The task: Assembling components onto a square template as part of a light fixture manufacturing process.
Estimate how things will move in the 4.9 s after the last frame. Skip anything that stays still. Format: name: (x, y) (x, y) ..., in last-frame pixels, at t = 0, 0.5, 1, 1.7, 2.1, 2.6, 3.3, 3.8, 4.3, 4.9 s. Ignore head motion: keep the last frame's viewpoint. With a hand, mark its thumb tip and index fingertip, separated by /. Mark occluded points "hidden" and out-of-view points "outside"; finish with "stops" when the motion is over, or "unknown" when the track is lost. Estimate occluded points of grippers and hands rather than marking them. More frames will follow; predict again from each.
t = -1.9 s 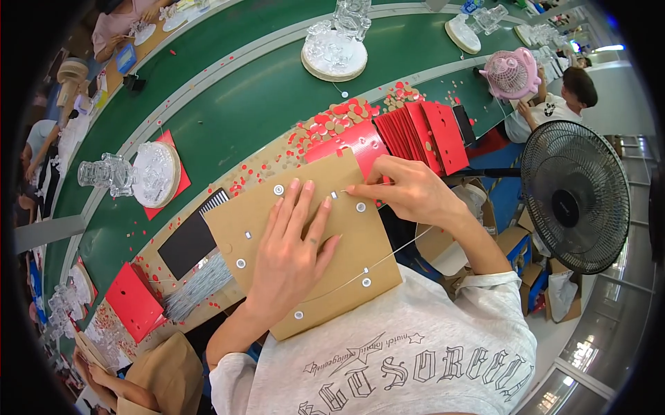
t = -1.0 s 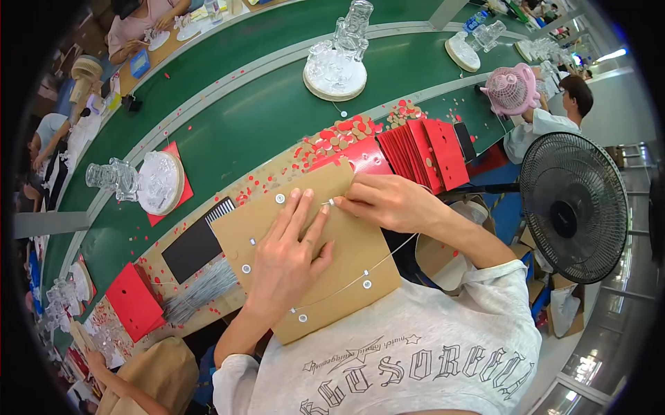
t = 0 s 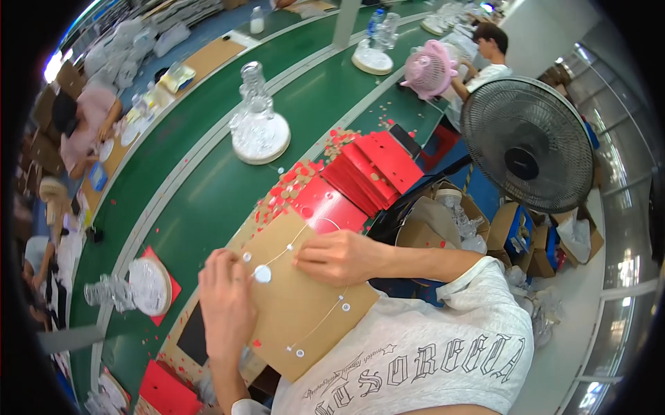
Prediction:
square cardboard template, brown with a red face: (294, 296) (294, 296) (296, 296) (299, 293) (298, 294) (285, 283) (286, 275) (289, 267) (284, 262) (298, 278)
thin silver wire tie: (325, 219) (329, 230) (329, 224) (327, 231) (352, 283) (337, 242) (326, 246) (322, 240) (323, 277) (317, 322)
left hand: (245, 279)/(240, 267) (229, 298)/(190, 276) (250, 295)/(209, 268) (251, 294)/(212, 266) (255, 297)/(215, 264) (234, 287)/(225, 272) (230, 276)/(229, 277) (238, 272)/(239, 277) (241, 292)/(224, 283) (259, 269)/(250, 266)
right hand: (315, 269)/(306, 260) (272, 285)/(249, 290) (289, 281)/(260, 279) (286, 277)/(256, 278) (286, 275)/(258, 274) (329, 245)/(323, 221) (342, 272)/(339, 252) (347, 274)/(337, 249) (260, 259)/(234, 224) (294, 243)/(290, 217)

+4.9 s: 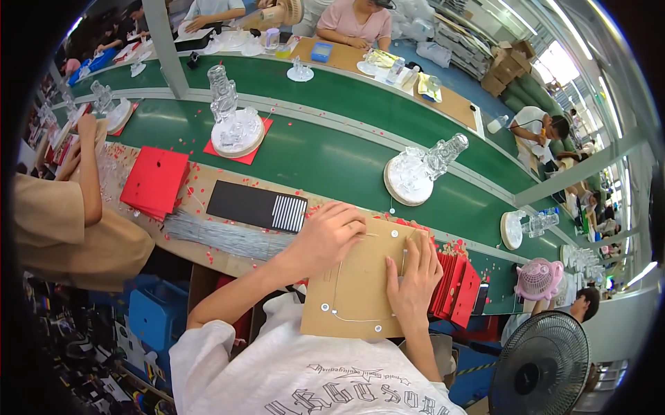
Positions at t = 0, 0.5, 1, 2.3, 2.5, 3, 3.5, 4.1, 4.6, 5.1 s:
square cardboard template, brown with a red face: (366, 278) (359, 285) (359, 284) (366, 288) (364, 287) (376, 285) (380, 287) (393, 282) (395, 283) (391, 288)
thin silver wire tie: (338, 315) (359, 327) (352, 325) (359, 329) (358, 328) (365, 329) (373, 328) (371, 321) (368, 321) (363, 320)
left hand: (359, 241)/(360, 231) (359, 250)/(358, 242) (363, 250)/(363, 245) (368, 249)/(377, 246) (365, 251)/(371, 245) (370, 264)/(370, 255) (377, 265)/(371, 260) (364, 246)/(386, 240) (358, 246)/(382, 243) (352, 245)/(374, 242)
right hand: (391, 259)/(412, 243) (398, 247)/(399, 238) (395, 250)/(395, 244) (387, 257)/(391, 253) (386, 256)/(390, 252) (395, 252)/(396, 247) (388, 251)/(392, 250) (379, 253)/(391, 247) (384, 247)/(395, 247) (379, 247)/(388, 235)

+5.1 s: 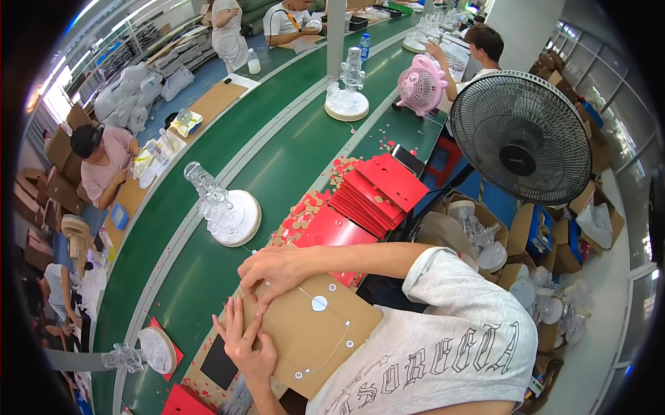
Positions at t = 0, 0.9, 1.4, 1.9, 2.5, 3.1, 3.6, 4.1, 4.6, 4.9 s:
square cardboard template, brown with a red face: (303, 327) (301, 322) (303, 318) (301, 313) (312, 262) (290, 175) (280, 180) stops
thin silver wire tie: (332, 353) (330, 349) (332, 347) (328, 341) (364, 288) hidden hidden hidden hidden hidden
clear crystal lamp with round white base: hidden hidden hidden hidden hidden (290, 143) (274, 163) stops
clear crystal lamp with round white base: (228, 212) (228, 212) (228, 212) (228, 212) (228, 212) (211, 216) (206, 218) (260, 251) (325, 270) (305, 291)
left hand: (255, 332)/(260, 312) (254, 329)/(257, 310) (257, 326)/(263, 306) (252, 321)/(256, 304) (187, 304)/(179, 284) (215, 206)/(183, 211) (182, 222)/(165, 226) (169, 353)/(166, 326) (255, 332)/(257, 310) (256, 354)/(249, 333)
right hand: (265, 311)/(258, 296) (266, 305)/(258, 299) (265, 299)/(261, 297) (309, 248)/(294, 235) (333, 276)/(315, 258) (289, 155)/(292, 154) (258, 212)/(268, 207) (275, 193)/(257, 197) (344, 214)/(330, 221) (316, 240)/(303, 239)

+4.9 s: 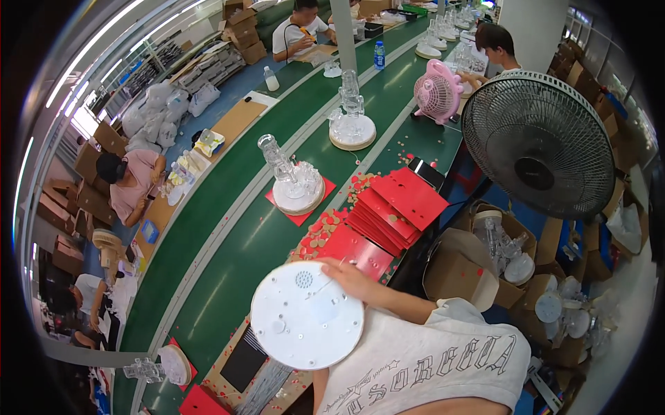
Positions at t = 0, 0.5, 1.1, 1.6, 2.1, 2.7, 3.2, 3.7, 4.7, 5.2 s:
clear crystal lamp with round white base: (308, 314) (284, 327) (271, 321) (283, 313) (283, 317) (271, 325) (278, 323) (305, 347) hidden hidden
square cardboard template, brown with a red face: (410, 197) (410, 197) (410, 197) (410, 197) (410, 197) (409, 199) (388, 168) (272, 306) (275, 324) (279, 324)
left hand: (263, 367)/(261, 347) (277, 363)/(254, 353) (248, 358)/(230, 348) (307, 364)/(306, 369) (293, 364)/(301, 372) (262, 371)/(270, 381) (270, 370)/(278, 381) (259, 378)/(285, 369) (256, 348)/(223, 339) (263, 348)/(234, 328)
right hand: (319, 267)/(309, 264) (285, 332)/(281, 322) (310, 363)/(289, 353) (310, 362)/(291, 351) (312, 353)/(296, 334) (392, 211)/(409, 195) (420, 181)/(418, 178) (305, 271)/(295, 251) (314, 296)/(299, 268) (307, 292)/(288, 261)

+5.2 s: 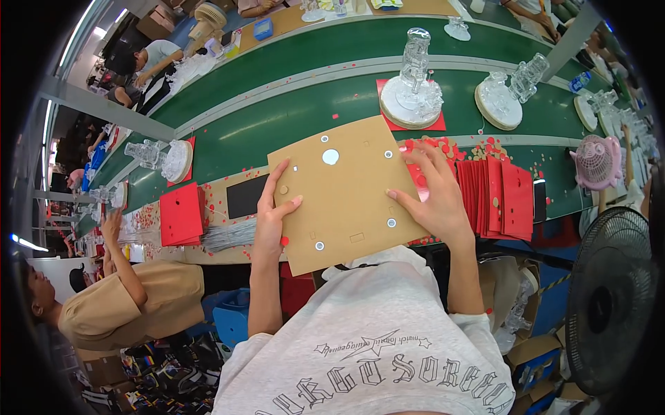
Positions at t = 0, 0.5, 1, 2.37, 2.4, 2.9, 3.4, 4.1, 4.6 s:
square cardboard template, brown with a red face: (344, 193) (343, 197) (333, 187) (322, 190) (322, 190) (330, 186) (342, 179) stops
thin silver wire tie: hidden hidden hidden hidden hidden hidden (508, 173) (482, 166) (481, 178)
left hand: (302, 201)/(289, 159) (290, 197)/(266, 161) (331, 243)/(320, 192) (371, 215)/(367, 193) (371, 215)/(367, 192) (368, 219)/(363, 192) (365, 238)/(367, 203) (368, 248)/(382, 207) (369, 246)/(382, 206)
right hand: (396, 189)/(406, 147) (368, 165)/(368, 136) (400, 213)/(389, 189) (330, 254)/(322, 247) (330, 253)/(321, 246) (342, 236)/(336, 226) (579, 151)/(574, 142) (422, 202)/(399, 192) (425, 209)/(400, 194)

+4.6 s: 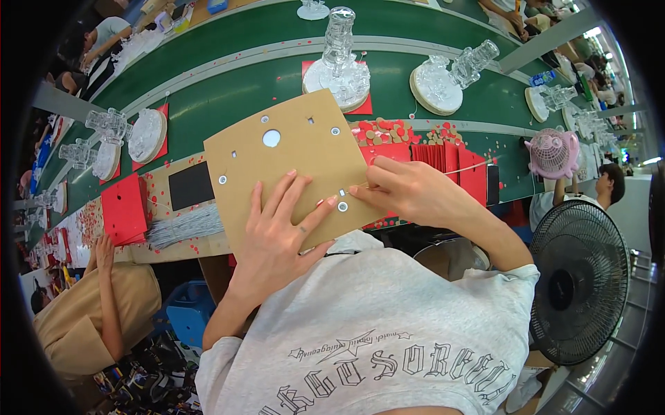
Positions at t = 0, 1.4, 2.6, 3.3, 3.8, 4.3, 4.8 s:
square cardboard template, brown with a red face: (294, 173) (294, 173) (322, 175) (335, 177) (342, 174) (346, 177) (355, 173)
thin silver wire tie: (442, 173) (425, 165) (409, 188) (414, 187) stops
left hand: (321, 243)/(334, 202) (336, 203)/(332, 190) (290, 230)/(247, 168) (308, 229)/(263, 169) (312, 227)/(267, 167) (321, 230)/(274, 167) (305, 215)/(302, 206)
right hand: (380, 203)/(354, 188) (369, 209)/(358, 189) (339, 221)/(307, 216) (357, 228)/(332, 207) (357, 223)/(337, 209) (367, 220)/(353, 207) (358, 231)/(346, 210)

